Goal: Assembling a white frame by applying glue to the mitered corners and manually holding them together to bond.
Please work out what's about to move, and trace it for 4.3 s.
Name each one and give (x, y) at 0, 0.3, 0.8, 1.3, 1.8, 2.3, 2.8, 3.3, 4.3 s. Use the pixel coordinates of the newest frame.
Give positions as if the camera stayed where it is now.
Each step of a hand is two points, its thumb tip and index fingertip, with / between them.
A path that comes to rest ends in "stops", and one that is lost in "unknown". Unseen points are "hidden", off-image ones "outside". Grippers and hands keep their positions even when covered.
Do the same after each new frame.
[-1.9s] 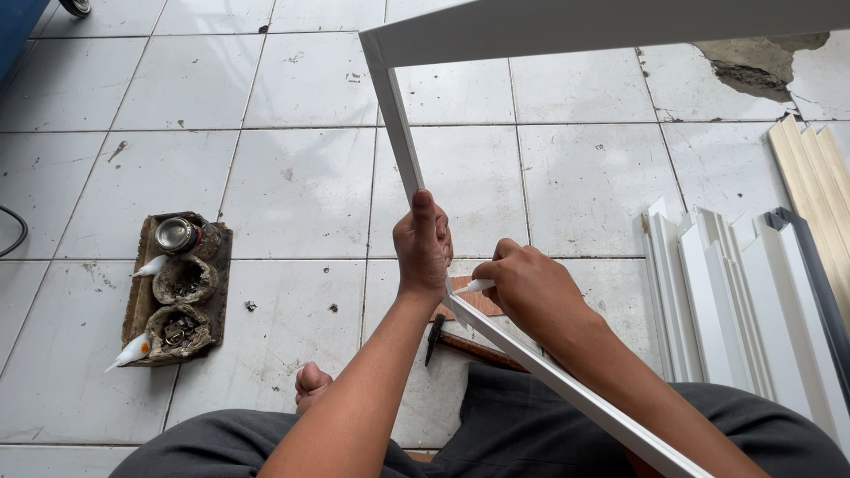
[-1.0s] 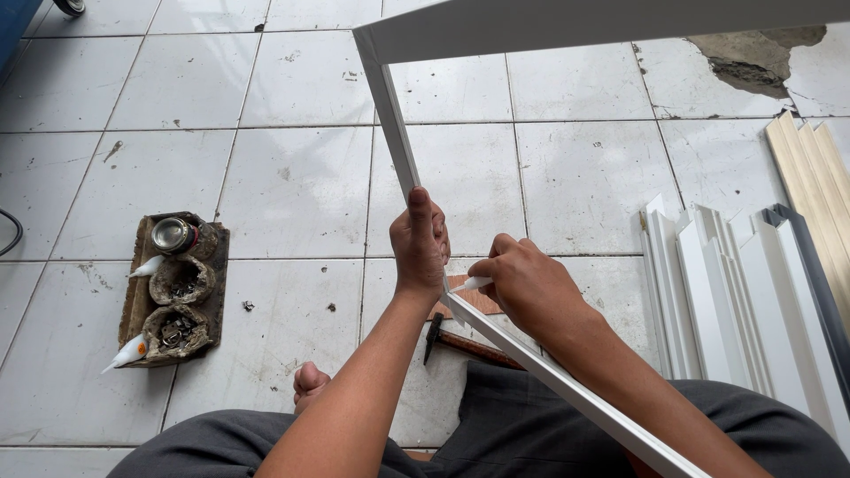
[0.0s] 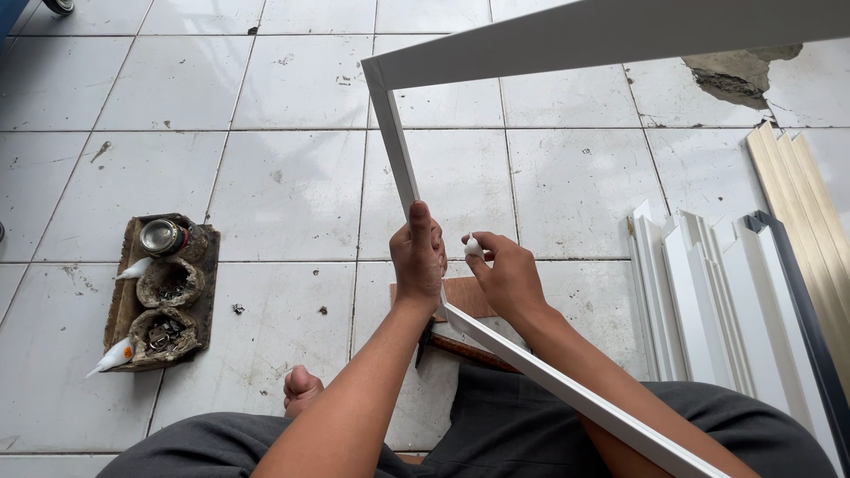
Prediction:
white mitered rectangular frame: (396, 146) (389, 145) (368, 131) (305, 128) (277, 120) (312, 136) (325, 153) (334, 151) (327, 135)
small white glue bottle: (474, 250) (471, 262) (466, 263) stops
left hand: (410, 202)/(434, 246) (405, 201)/(432, 243) (389, 189)/(417, 234) (354, 181)/(391, 228) (360, 168)/(372, 176) (381, 178)/(390, 188) (385, 188)/(391, 194) (389, 189)/(393, 192) (392, 181)/(396, 191)
right hand: (471, 258)/(471, 236) (474, 275)/(469, 250) (467, 330)/(464, 283) (495, 252)/(495, 249) (518, 197)/(517, 201) (512, 201)/(509, 210) (502, 213)/(498, 224) (506, 217)/(499, 232) (528, 200)/(518, 214)

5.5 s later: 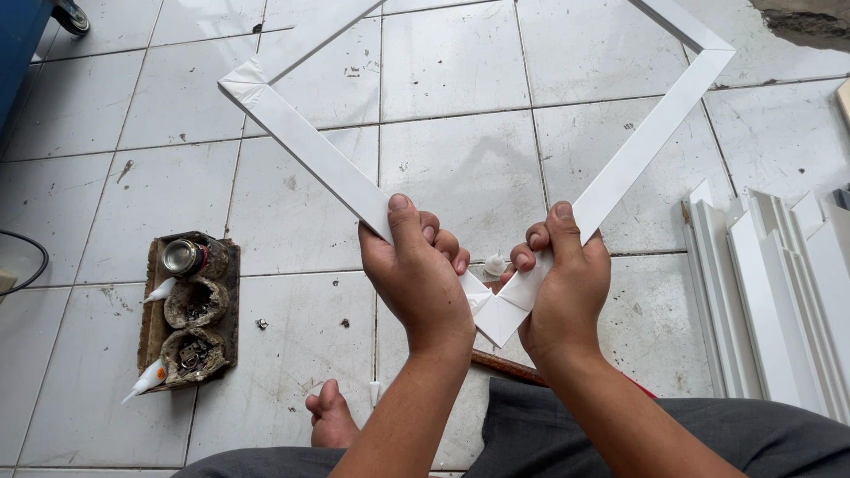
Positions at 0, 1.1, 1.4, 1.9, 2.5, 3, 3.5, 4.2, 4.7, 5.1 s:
white mitered rectangular frame: (316, 154) (321, 160) (319, 160) (344, 206) (328, 187) (324, 182) (322, 182) (322, 179) (319, 176) (310, 168)
left hand: (397, 200)/(404, 211) (398, 201)/(405, 209) (398, 203)/(402, 208) (401, 227)/(408, 228) (396, 217)/(406, 221) (397, 213)/(405, 220) (394, 214)/(405, 220) (396, 213)/(404, 218) (396, 212)/(402, 218) (393, 210)/(396, 212)
right hand: (567, 204)/(553, 225) (568, 205)/(553, 228) (571, 204)/(554, 230) (562, 207)/(550, 218) (566, 204)/(550, 217) (568, 209)/(551, 219) (568, 206)/(552, 218) (570, 209)/(553, 211) stops

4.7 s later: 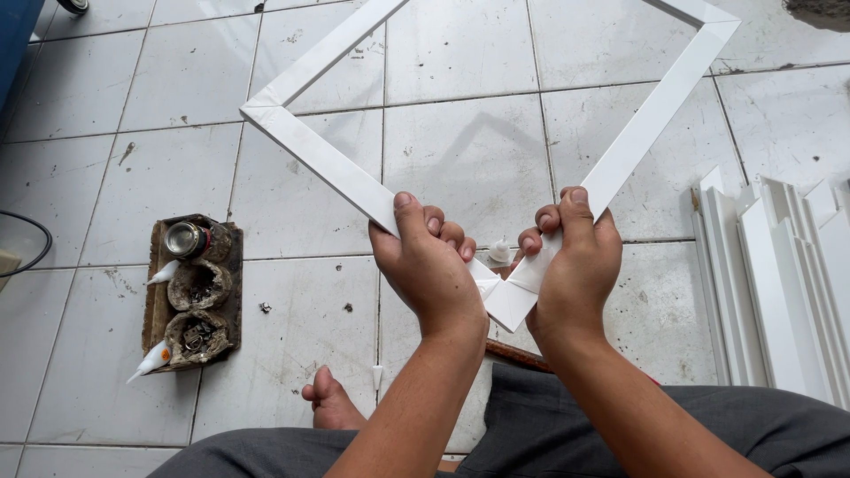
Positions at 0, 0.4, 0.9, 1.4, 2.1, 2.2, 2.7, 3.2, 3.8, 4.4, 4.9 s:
white mitered rectangular frame: (323, 159) (313, 151) (224, 66) (189, 50) (226, 72) (227, 74) (244, 87) (250, 90) stops
left hand: (402, 198)/(408, 203) (398, 194)/(402, 198) (399, 165)/(417, 168) (391, 176)/(409, 170) (397, 177)/(418, 174) (395, 175)/(417, 174) (391, 184)/(421, 190) stops
right hand: (583, 194)/(564, 194) (584, 192)/(566, 194) (614, 180)/(583, 172) (624, 180)/(583, 170) (627, 185)/(593, 173) (631, 183)/(598, 172) (646, 175)/(613, 168) stops

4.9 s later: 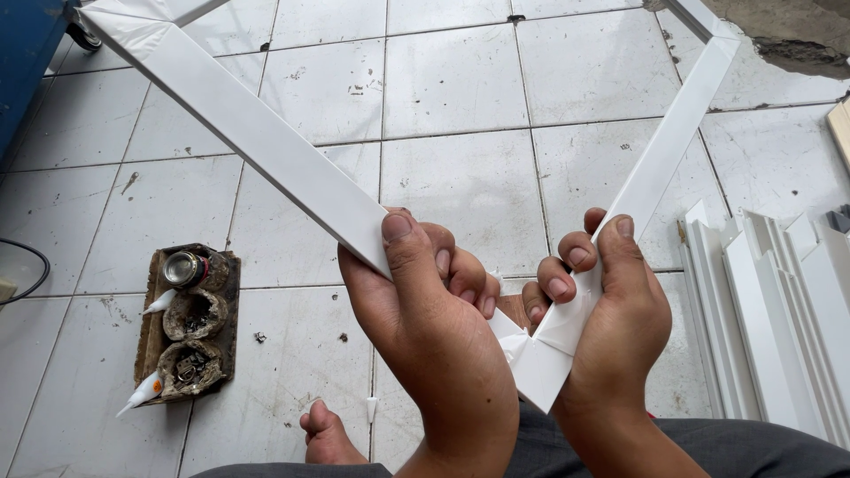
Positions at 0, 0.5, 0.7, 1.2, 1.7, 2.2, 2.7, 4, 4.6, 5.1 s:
white mitered rectangular frame: (262, 141) (263, 140) (266, 140) (296, 158) (326, 193) (330, 215) (325, 215) (324, 226) stops
left hand: (393, 227)/(421, 232) (390, 225)/(418, 230) (392, 223)/(416, 229) (395, 226)/(415, 230) (398, 235)/(396, 229) (393, 246)/(378, 241) (384, 247)/(372, 246) (383, 262)/(396, 257) (385, 256)/(378, 256) (387, 259)/(393, 258)
right hand: (626, 223)/(596, 211) (626, 223)/(596, 211) (625, 222)/(595, 210) (596, 222)/(574, 214) (561, 239)/(543, 238) (542, 259)/(527, 261) (554, 272)/(499, 278) (452, 359)/(464, 376) (513, 285)/(507, 279) (514, 285)/(513, 278)

